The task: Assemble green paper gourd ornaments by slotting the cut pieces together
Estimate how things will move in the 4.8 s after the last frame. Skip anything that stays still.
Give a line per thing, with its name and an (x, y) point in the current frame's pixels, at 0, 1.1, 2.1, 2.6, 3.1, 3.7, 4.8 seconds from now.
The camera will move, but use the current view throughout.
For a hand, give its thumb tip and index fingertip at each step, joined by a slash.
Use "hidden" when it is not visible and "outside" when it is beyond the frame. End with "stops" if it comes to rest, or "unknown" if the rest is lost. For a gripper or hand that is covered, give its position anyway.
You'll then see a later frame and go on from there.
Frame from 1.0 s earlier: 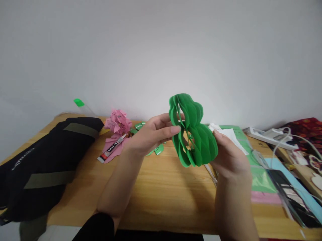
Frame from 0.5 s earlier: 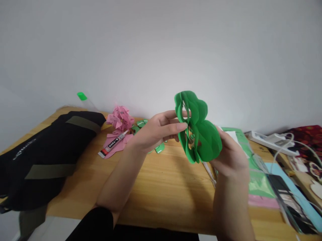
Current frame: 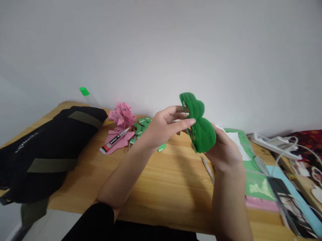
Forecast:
green layered paper gourd ornament: (197, 124) (192, 117) (192, 129) (199, 129) (204, 127) (204, 125) (204, 129)
left hand: (195, 121)/(193, 114) (201, 122)/(194, 116) (202, 134)/(202, 127) (198, 131)/(200, 123) (198, 130)/(196, 121) (199, 129)/(197, 119) (190, 123)/(193, 118)
right hand: (209, 122)/(199, 131) (206, 138)/(198, 135) (195, 141)/(192, 143) (205, 133)/(198, 141) (209, 130)/(203, 141) (206, 132)/(202, 136) (218, 128)/(207, 131)

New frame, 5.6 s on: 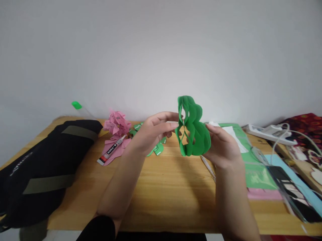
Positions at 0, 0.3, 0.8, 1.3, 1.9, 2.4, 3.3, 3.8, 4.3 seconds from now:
green layered paper gourd ornament: (193, 127) (193, 127) (192, 127) (188, 125) (184, 123) (197, 142) (218, 234) (203, 206) (224, 205)
left hand: (179, 124)/(182, 119) (179, 124)/(182, 119) (181, 124)/(181, 119) (181, 124)/(179, 119) (175, 115)/(167, 114) (210, 150)/(196, 131) (195, 235)/(205, 191) (173, 166)/(173, 179) (186, 170)/(180, 190)
right hand: (204, 124)/(196, 129) (203, 124)/(195, 128) (201, 122)/(192, 129) (200, 122)/(189, 129) (192, 136)/(186, 144) (194, 166)/(188, 160) outside/(229, 236) (251, 214)/outside (245, 191)/(255, 240)

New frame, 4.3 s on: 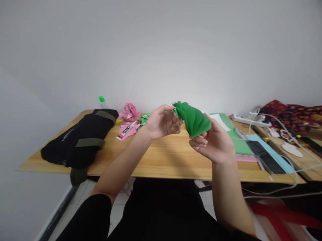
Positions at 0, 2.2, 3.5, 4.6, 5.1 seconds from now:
green layered paper gourd ornament: (193, 119) (171, 137) (171, 139) (172, 149) (173, 151)
left hand: (176, 107)/(173, 117) (165, 135)/(165, 135) (165, 137)/(166, 137) (169, 150)/(169, 141) (170, 150)/(173, 144)

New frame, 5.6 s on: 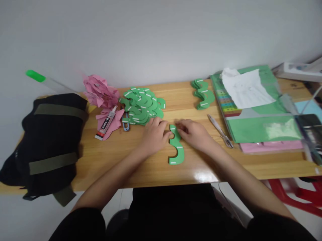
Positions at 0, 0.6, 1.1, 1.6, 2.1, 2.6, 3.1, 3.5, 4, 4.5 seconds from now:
left hand: (171, 132)/(169, 125) (174, 127)/(172, 126) (175, 126)/(177, 125) (176, 127)/(177, 127) (177, 128)/(179, 127) (178, 130)/(181, 129) (176, 129)/(180, 130) (175, 128)/(176, 129) (171, 123)/(174, 125) (252, 78)/(250, 72)
right hand: (179, 130)/(174, 125) (179, 130)/(180, 136) (179, 131)/(176, 128) (181, 134)/(177, 131) (181, 134)/(177, 132) (181, 135)/(178, 133) (182, 136)/(179, 134) (181, 135)/(179, 132) (181, 130)/(179, 128) (179, 131)/(175, 129)

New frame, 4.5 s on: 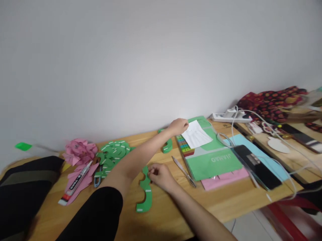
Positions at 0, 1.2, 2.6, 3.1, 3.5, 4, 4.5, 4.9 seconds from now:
green layered paper gourd ornament: (145, 187) (131, 195) (137, 193) (138, 194) (139, 195) (132, 206) (132, 206) (145, 198)
green wavy paper cutout with tape strips: hidden hidden (117, 164) (108, 166) (100, 147) (137, 177) (157, 169) (173, 183)
left hand: (192, 127)/(191, 123) (144, 177)/(146, 178) (121, 167)/(122, 166) (95, 168)/(102, 166) (99, 162)/(101, 157) (135, 195)/(137, 189) (138, 178)/(142, 173) (147, 177)/(151, 171)
right hand: (150, 177)/(145, 176) (143, 174)/(146, 171) (149, 174)/(150, 178) (150, 175)/(151, 179) (150, 175)/(151, 180) (148, 165)/(147, 171) (158, 169)/(159, 165) (177, 184)/(176, 179)

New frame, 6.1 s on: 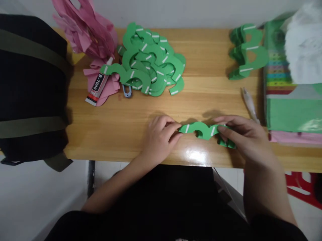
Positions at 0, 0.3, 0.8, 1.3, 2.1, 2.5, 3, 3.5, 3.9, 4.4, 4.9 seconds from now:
left hand: (182, 132)/(180, 127) (182, 132)/(180, 127) (180, 128)/(181, 127) (178, 128)/(180, 127) (179, 129)/(180, 127) (179, 129)/(179, 129) (182, 131)/(183, 130) (171, 137)/(174, 123) (193, 157)/(189, 138) (200, 158)/(192, 132) (200, 157)/(193, 131)

